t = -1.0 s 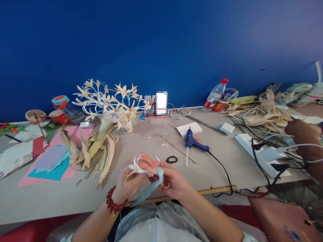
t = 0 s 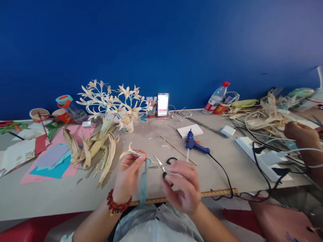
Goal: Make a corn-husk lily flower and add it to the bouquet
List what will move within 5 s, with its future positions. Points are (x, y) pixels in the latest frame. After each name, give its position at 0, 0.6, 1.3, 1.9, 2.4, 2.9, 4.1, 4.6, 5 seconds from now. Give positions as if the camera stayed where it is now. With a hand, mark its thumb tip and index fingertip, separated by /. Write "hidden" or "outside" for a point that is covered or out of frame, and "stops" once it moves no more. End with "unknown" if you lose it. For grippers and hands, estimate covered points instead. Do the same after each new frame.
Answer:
small corn-husk lily flower: (131, 153) (137, 157) (137, 161) (137, 161) (138, 159) (138, 159) (147, 167) (143, 160) (142, 158)
light blue ribbon: (144, 183) (153, 182) (156, 181) stops
left hand: (144, 157)/(142, 158) (151, 161)/(149, 162) (152, 164)/(154, 167) (150, 165)/(154, 168) (150, 164)/(153, 167) (150, 163)/(153, 167) (151, 166)/(157, 168) (151, 164)/(155, 165) (151, 161)/(153, 164)
right hand: (164, 180)/(164, 175) (160, 171)/(155, 174) (161, 166)/(164, 169) (159, 167)/(163, 170) (158, 166)/(162, 168) (157, 165)/(161, 167) (158, 166)/(157, 162) (158, 167)/(156, 163) (157, 169)/(155, 164)

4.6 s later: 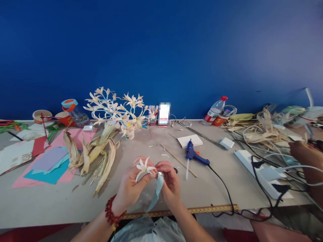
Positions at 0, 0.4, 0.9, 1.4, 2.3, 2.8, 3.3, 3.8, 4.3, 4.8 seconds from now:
small corn-husk lily flower: (145, 169) (144, 166) (144, 166) (136, 166) (125, 163) (125, 162) (132, 164) (133, 164) (138, 162) (143, 159)
light blue ribbon: (157, 192) (157, 192) (157, 193) (150, 192) (141, 191) (141, 191) (143, 194) (145, 194) (145, 194) (146, 198)
black-handled scissors: (173, 171) (173, 171) (173, 171) (173, 171) (166, 177) (157, 195) (157, 187) (157, 186) (166, 176) (169, 185)
left hand: (153, 173)/(157, 174) (153, 170)/(155, 173) (153, 171)/(155, 174) (148, 170)/(150, 173) (136, 164)/(135, 163) (136, 162)/(135, 161) (144, 165)/(142, 165) (144, 166)/(143, 166) (149, 167)/(147, 167) (151, 167)/(150, 170)
right hand: (159, 176)/(157, 172) (159, 178)/(156, 173) (157, 178)/(156, 175) (155, 179)/(155, 172) (175, 184)/(175, 182) (153, 207)/(163, 206) (153, 193)/(160, 196) (153, 193)/(161, 197) (162, 185)/(166, 183) (171, 191)/(172, 197)

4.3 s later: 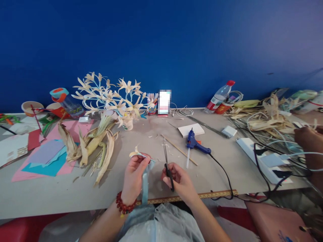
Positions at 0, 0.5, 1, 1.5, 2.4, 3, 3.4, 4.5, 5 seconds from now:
small corn-husk lily flower: (137, 153) (142, 151) (152, 159) (153, 163) (154, 163) (154, 163) (155, 164) (153, 164) (152, 162)
light blue ribbon: (145, 185) (146, 189) (148, 194) (148, 197) stops
black-handled scissors: (167, 167) (170, 176) (169, 194) (165, 194) stops
left hand: (148, 158)/(147, 158) (151, 158)/(150, 161) (159, 173)/(157, 172) (161, 179)/(157, 171) (159, 181)/(157, 172) (160, 180)/(158, 172) (160, 183)/(158, 173) (160, 183)/(158, 173) (160, 182)/(157, 176)
right hand: (163, 176)/(167, 174) (172, 181)/(172, 186) (172, 198)/(170, 211) (167, 198)/(167, 210) (167, 197)/(168, 212) (166, 202)/(173, 210) (166, 201)/(169, 211) (165, 198)/(171, 210) (164, 199)/(170, 209)

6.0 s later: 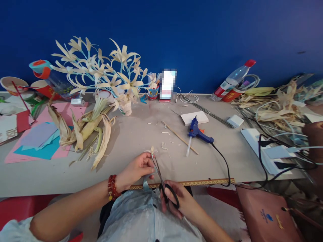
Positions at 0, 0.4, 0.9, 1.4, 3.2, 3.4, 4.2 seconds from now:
small corn-husk lily flower: (152, 151) (158, 149) (158, 149) (152, 136) (145, 116) stops
light blue ribbon: (145, 184) (144, 182) (131, 182) (133, 179) (123, 170) (126, 176) (129, 164)
black-handled scissors: (161, 182) (174, 162) (176, 159) (176, 163) (157, 157) (171, 143) (169, 143)
left hand: (157, 169)/(155, 160) (150, 163)/(153, 155) (149, 148)/(145, 152) (152, 142)/(152, 145) (119, 123)/(128, 123) (123, 127)/(136, 126) (138, 145)/(139, 138)
right hand: (163, 186)/(164, 196) (181, 169)/(182, 165) (180, 167)/(183, 163) (181, 173)/(184, 168) (159, 158)/(149, 150) (155, 150)/(150, 142) (143, 145)/(142, 137)

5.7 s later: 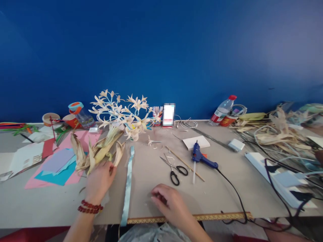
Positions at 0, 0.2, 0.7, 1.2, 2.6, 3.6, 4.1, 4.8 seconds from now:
large dried corn husk: (118, 156) (109, 163) (118, 169) (146, 184) hidden (119, 164) stops
narrow corn husk strip: hidden hidden hidden hidden (187, 169) (167, 177) (167, 179) (160, 192)
left hand: (114, 167)/(112, 171) (107, 167)/(105, 167) (117, 168)/(116, 169) (146, 183)/(147, 183) unknown
right hand: (154, 199)/(151, 198) (156, 197)/(153, 197) (149, 200)/(146, 197) (149, 180)/(150, 182) (187, 174)/(188, 179) (164, 178)/(164, 181) (166, 181)/(167, 191) (164, 181)/(160, 197)

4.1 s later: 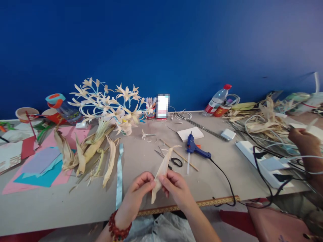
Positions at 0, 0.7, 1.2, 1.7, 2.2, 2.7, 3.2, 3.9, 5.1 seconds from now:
black-handled scissors: (171, 160) (171, 160) (168, 162) (169, 175) (160, 186) (162, 179) (173, 170) stops
narrow corn husk strip: (161, 173) (154, 188) (137, 182) (134, 187) (135, 195) (131, 196) (140, 184) (146, 165) (151, 170)
left hand: (155, 179)/(153, 186) (149, 194)/(155, 193) (146, 171)/(145, 181) (146, 167)/(149, 171) (151, 173)/(151, 180) (148, 172)/(148, 178) (150, 178)/(149, 184) (135, 177)/(136, 178) (155, 179)/(156, 181)
right hand: (161, 175)/(162, 185) (158, 175)/(155, 191) (174, 168)/(175, 166) (167, 179)/(171, 180) (161, 194)/(167, 190) (159, 186)/(170, 187) (178, 176)/(179, 176) (158, 178)/(159, 184) (158, 180)/(157, 178)

